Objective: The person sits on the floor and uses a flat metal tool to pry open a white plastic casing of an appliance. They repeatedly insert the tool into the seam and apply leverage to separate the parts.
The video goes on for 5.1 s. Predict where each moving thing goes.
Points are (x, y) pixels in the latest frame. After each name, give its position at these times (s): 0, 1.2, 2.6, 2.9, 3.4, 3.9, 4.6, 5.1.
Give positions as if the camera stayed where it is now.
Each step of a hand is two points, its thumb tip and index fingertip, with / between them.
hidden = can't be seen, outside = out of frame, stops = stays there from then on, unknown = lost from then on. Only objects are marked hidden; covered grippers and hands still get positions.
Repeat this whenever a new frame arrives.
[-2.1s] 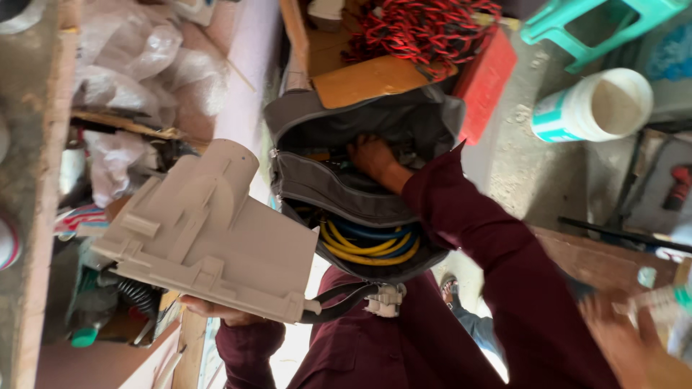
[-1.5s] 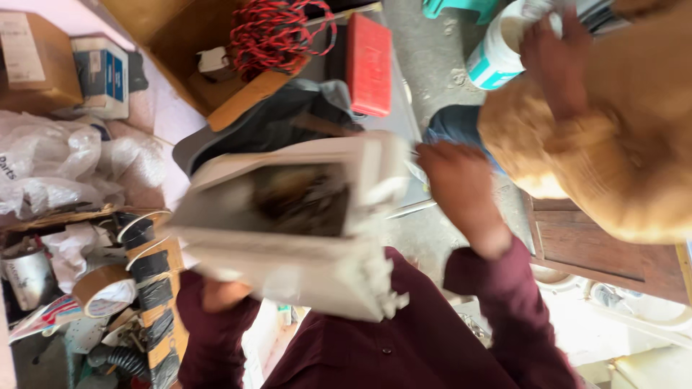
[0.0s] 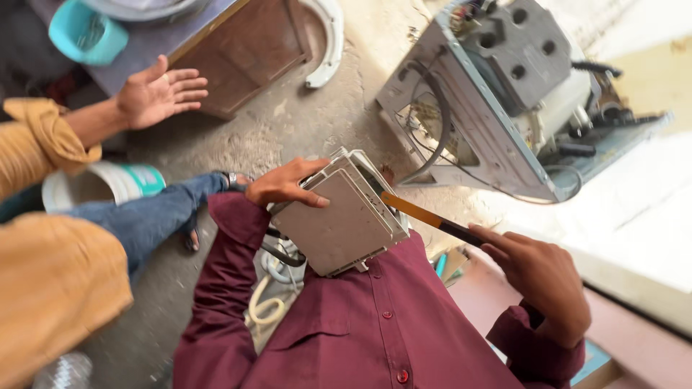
white plastic detergent dispenser casing: (341, 214) (256, 104) (259, 39) (300, 22) outside outside (383, 16) (382, 4)
orange and black hacksaw blade: (449, 227) (406, 195) hidden (374, 243) (437, 102) (380, 37) (393, 58) (403, 72)
left hand: (323, 209)/(334, 169) (246, 124)/(235, 118) (248, 60)/(221, 26) (274, 31)/outside outside outside outside outside
right hand: (492, 255)/(479, 228) (394, 211)/(392, 213) (336, 261)/(330, 265) (360, 238)/(355, 241) (419, 104)/(414, 106) (373, 36)/(369, 39) (363, 16)/(360, 38) (382, 59)/(385, 68)

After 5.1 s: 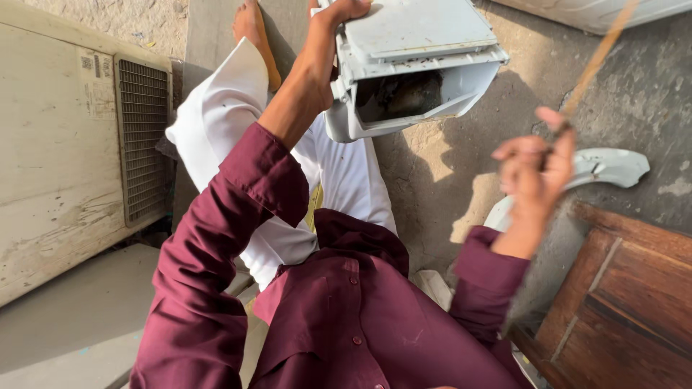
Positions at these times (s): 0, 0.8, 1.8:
white plastic detergent dispenser casing: (413, 59) (424, 75) (444, 81)
orange and black hacksaw blade: (578, 92) (506, 187) (509, 187)
left hand: (363, 9)/outside (377, 31)/(364, 19) (367, 48)/(370, 55)
right hand: (521, 138)/(531, 111) (484, 184)/(474, 147) (449, 138)/(451, 117)

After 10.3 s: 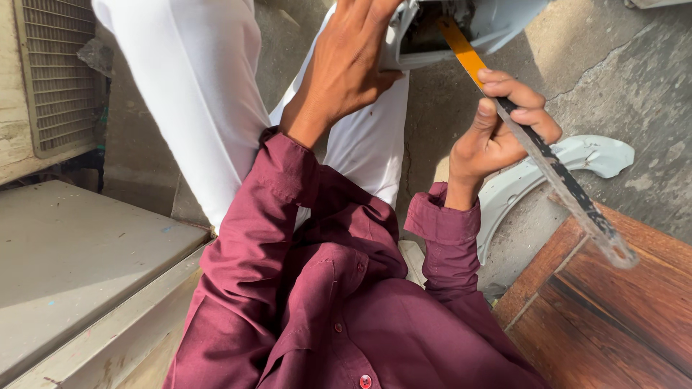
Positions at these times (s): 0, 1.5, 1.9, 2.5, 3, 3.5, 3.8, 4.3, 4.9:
white plastic detergent dispenser casing: (460, 27) (450, 21) (452, 22) outside (508, 14) (473, 41) (468, 36) (459, 31) (444, 24)
orange and black hacksaw blade: (530, 140) (430, 107) (417, 106) (524, 97) (545, 119) (486, 163) (465, 139) (474, 128) (480, 125)
left hand: (394, 77)/outside (397, 63)/outside (399, 65)/outside (386, 20)/(365, 12) (409, 43)/outside (412, 87)/(398, 6) (412, 87)/(398, 17) (417, 81)/(398, 19) (412, 79)/(395, 16)
right hand: (483, 99)/(515, 108) (417, 62)/(421, 62) (406, 58)/(412, 56) (498, 46)/(515, 45) (518, 76)/(537, 71) (467, 112)/(477, 115) (447, 93)/(449, 93) (459, 85)/(456, 80) (463, 89)/(465, 86)

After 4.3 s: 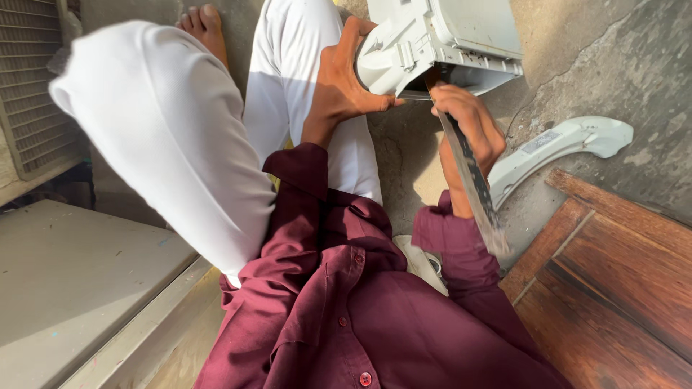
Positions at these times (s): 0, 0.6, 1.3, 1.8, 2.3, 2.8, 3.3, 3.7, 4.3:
white plastic detergent dispenser casing: (443, 45) (427, 38) (431, 46) (434, 37) stops
orange and black hacksaw blade: (463, 153) (468, 150) (470, 157) (465, 153) (469, 155) (450, 155) (459, 145) (489, 135) (491, 142)
left hand: (403, 98)/(379, 35) (397, 95)/(375, 32) (377, 94)/(355, 25) (382, 97)/(360, 26) (384, 92)/(362, 20) (382, 86)/(359, 17) stops
right hand: (445, 109)/(442, 106) (449, 113)/(452, 111) (443, 93)/(436, 90) (437, 92)/(432, 88) (438, 94)/(433, 94) (423, 92)/(425, 87) (436, 102)/(440, 96) (442, 94)/(453, 84) (449, 83)/(456, 81)

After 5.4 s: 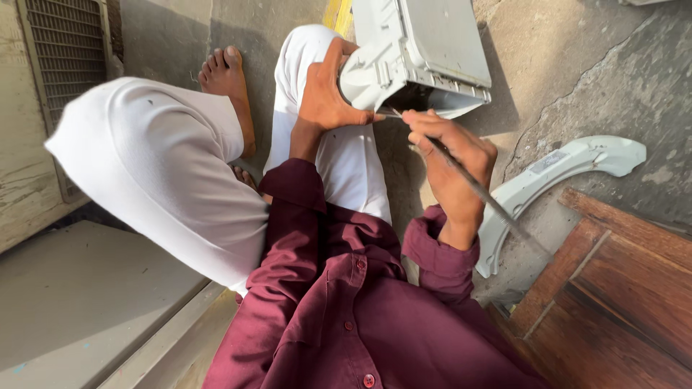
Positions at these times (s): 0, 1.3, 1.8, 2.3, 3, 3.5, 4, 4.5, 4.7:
orange and black hacksaw blade: (463, 173) (419, 145) (431, 137) (462, 146) (470, 156) (440, 184) (436, 182) (433, 182) (430, 173)
right hand: (416, 126)/(420, 116) (404, 115)/(401, 105) (413, 110)/(411, 101) (425, 120)/(431, 112) (433, 123)/(440, 116) (423, 144)/(426, 139) (425, 138)/(426, 132) stops

